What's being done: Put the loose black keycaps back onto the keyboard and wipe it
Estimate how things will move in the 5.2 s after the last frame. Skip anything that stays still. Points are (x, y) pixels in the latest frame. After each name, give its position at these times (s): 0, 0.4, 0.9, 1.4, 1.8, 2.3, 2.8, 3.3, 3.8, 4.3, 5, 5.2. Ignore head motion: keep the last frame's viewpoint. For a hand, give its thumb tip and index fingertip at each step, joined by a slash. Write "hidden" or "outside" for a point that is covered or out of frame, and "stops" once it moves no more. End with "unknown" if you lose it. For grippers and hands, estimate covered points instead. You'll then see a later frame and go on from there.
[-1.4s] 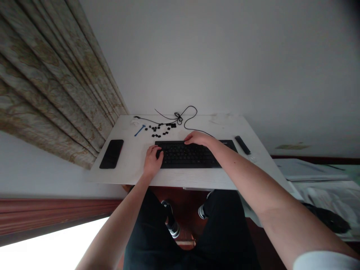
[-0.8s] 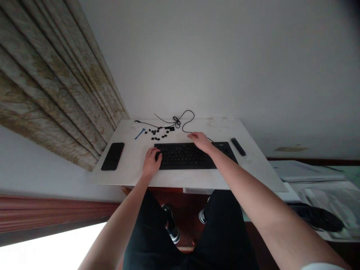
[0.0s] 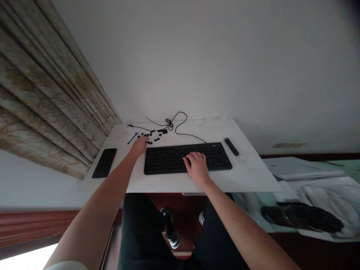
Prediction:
small black keycap: (148, 140) (150, 138) (178, 157) (184, 157) (196, 154) (198, 151) (193, 153) (194, 152) (189, 155) (189, 155) (190, 156) (194, 154)
left hand: (147, 144)/(150, 141) (151, 142)/(150, 138) (177, 158)/(177, 153) (181, 162)/(183, 157) (150, 161)/(154, 158) (151, 161)/(153, 158) (150, 160)/(152, 157) (150, 160)/(152, 157) (151, 160)/(152, 158) stops
right hand: (185, 159)/(185, 161) (185, 158)/(186, 160) (185, 161)/(183, 157) (187, 160)/(183, 158) (196, 156)/(195, 154) (199, 155)/(197, 149) (193, 157)/(193, 153) (194, 156)/(193, 151) (190, 158)/(188, 155) (191, 158)/(188, 156) (191, 158)/(189, 156) (195, 156)/(195, 155)

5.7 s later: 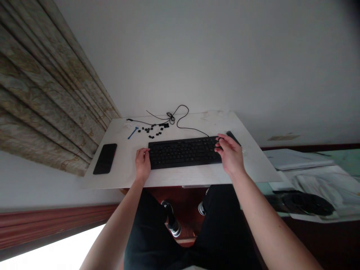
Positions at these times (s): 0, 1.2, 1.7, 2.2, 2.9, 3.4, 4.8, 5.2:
black keycap puller brush tool: (232, 137) (232, 137) (232, 137) (232, 137) (232, 137) hidden (200, 128) (198, 129)
small black keycap: (217, 137) (193, 139) (190, 142) (190, 144) hidden hidden hidden hidden
left hand: (146, 153)/(150, 151) (149, 152)/(152, 151) (149, 152)/(152, 152) (149, 152)/(152, 151) (150, 152)/(152, 151) (153, 154)/(155, 152) (187, 151)/(189, 149) (187, 151)/(188, 150)
right hand: (218, 140)/(217, 136) (192, 141)/(192, 142) (189, 146)/(189, 146) (189, 146)/(190, 144) (194, 132)/(196, 135) (223, 138)/(225, 137) (190, 136)/(193, 137) (188, 136)/(192, 137)

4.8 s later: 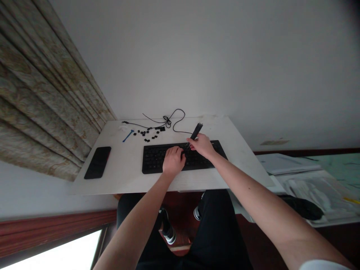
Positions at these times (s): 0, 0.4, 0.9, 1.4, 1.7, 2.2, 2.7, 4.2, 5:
black keycap puller brush tool: (196, 133) (194, 134) (190, 135) (191, 134) (190, 134) (193, 137) (185, 134) (190, 138) (192, 137)
right hand: (186, 140)/(189, 141) (184, 140)/(188, 141) (182, 141)/(187, 145) stops

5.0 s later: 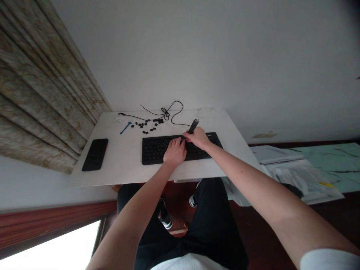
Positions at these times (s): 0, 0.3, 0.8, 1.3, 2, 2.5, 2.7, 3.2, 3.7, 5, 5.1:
black keycap puller brush tool: (192, 128) (192, 127) (229, 126) (226, 136) stops
small black keycap: hidden hidden (183, 140) (184, 140) (191, 141) (191, 142) (191, 143) (189, 143) (191, 142) (204, 143) (204, 143)
left hand: (184, 149)/(185, 141) (184, 147)/(184, 139) (184, 146)/(185, 142) (185, 142)/(186, 141) (191, 141)/(192, 144) (191, 143)/(191, 145) (191, 144)/(192, 145) (189, 143)/(190, 145) (190, 143)/(190, 146) (178, 151)/(182, 149) (177, 151)/(181, 149)
right hand: (181, 134)/(183, 135) (181, 133)/(183, 134) (221, 129)/(223, 135) (224, 138)/(231, 140) (192, 143)/(187, 140) (192, 145)/(189, 141) (192, 145)/(189, 142) (191, 143)/(187, 142) (192, 145)/(189, 141) (205, 144)/(203, 142) (204, 144)/(203, 143)

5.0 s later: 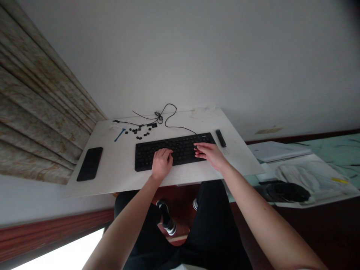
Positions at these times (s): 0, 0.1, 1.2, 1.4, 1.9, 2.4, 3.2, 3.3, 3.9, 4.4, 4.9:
small black keycap: (195, 146) (195, 146) (191, 148) (190, 148) (190, 149) (184, 146) (177, 143) (177, 143) (177, 144) hidden hidden
left hand: (170, 156)/(174, 154) (169, 156)/(173, 154) (168, 157)/(173, 155) (169, 157)/(173, 155) (169, 156)/(173, 155) (171, 158)/(175, 157) (172, 158)/(175, 156) (172, 158)/(175, 156) (172, 159)/(175, 157) (171, 158)/(174, 157) (162, 150)/(166, 147)
right hand: (196, 147)/(194, 145) (195, 147)/(194, 145) (190, 147)/(191, 146) (190, 148)/(190, 146) (191, 148)/(190, 146) (184, 146)/(184, 146) (177, 144)/(176, 145) (177, 144)/(177, 144) (177, 145)/(179, 144) (183, 130)/(186, 132) (192, 147)/(192, 145)

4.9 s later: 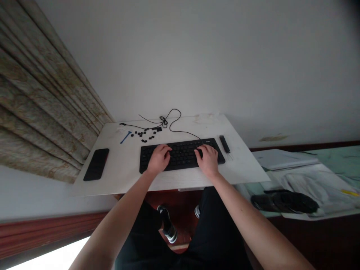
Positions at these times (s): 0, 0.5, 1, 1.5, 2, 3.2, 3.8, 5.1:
small black keycap: (153, 137) (156, 134) (159, 131) (176, 149) (176, 155) (174, 145) (174, 146) hidden
left hand: (166, 153)/(171, 150) (153, 139)/(156, 137) (157, 130)/(160, 131) (175, 150)/(176, 147) (175, 154)/(178, 157) (147, 156)/(149, 155) stops
right hand: (196, 151)/(197, 150) (197, 150)/(197, 150) (198, 151)/(198, 150) (196, 153)/(195, 150) (179, 159)/(174, 153) (174, 147)/(173, 146) (173, 147)/(173, 146) (185, 145)/(185, 147)

